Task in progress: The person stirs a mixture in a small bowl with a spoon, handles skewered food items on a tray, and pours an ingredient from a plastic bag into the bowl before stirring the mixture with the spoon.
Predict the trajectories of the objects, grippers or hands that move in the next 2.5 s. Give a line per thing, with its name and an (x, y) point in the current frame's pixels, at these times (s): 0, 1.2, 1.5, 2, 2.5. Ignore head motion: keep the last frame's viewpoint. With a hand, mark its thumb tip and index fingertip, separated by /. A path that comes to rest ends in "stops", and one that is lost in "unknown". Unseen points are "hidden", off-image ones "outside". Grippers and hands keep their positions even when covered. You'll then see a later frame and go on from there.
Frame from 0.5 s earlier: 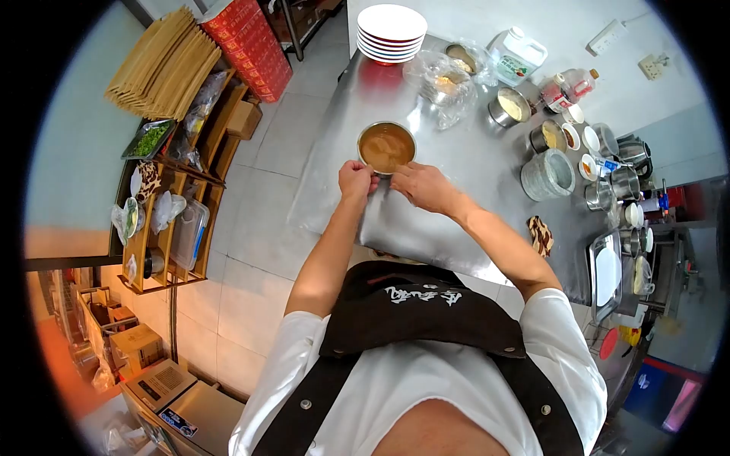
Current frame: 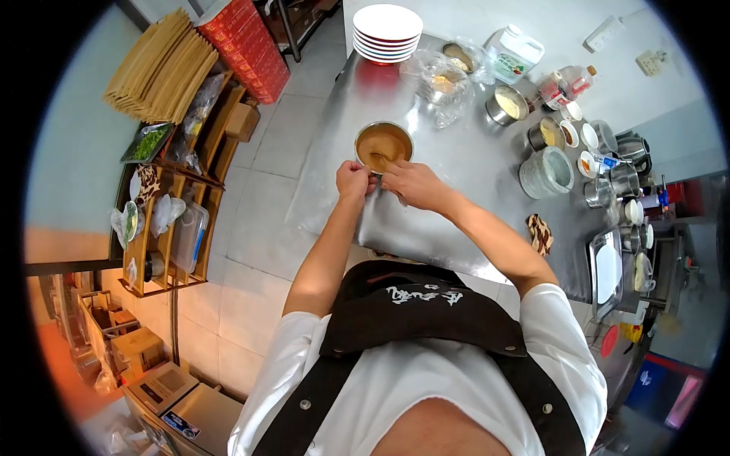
right hand: (394, 193)/(393, 186) (397, 192)/(394, 185) (403, 192)/(400, 184) (397, 188)/(395, 179) (405, 180)/(401, 173)

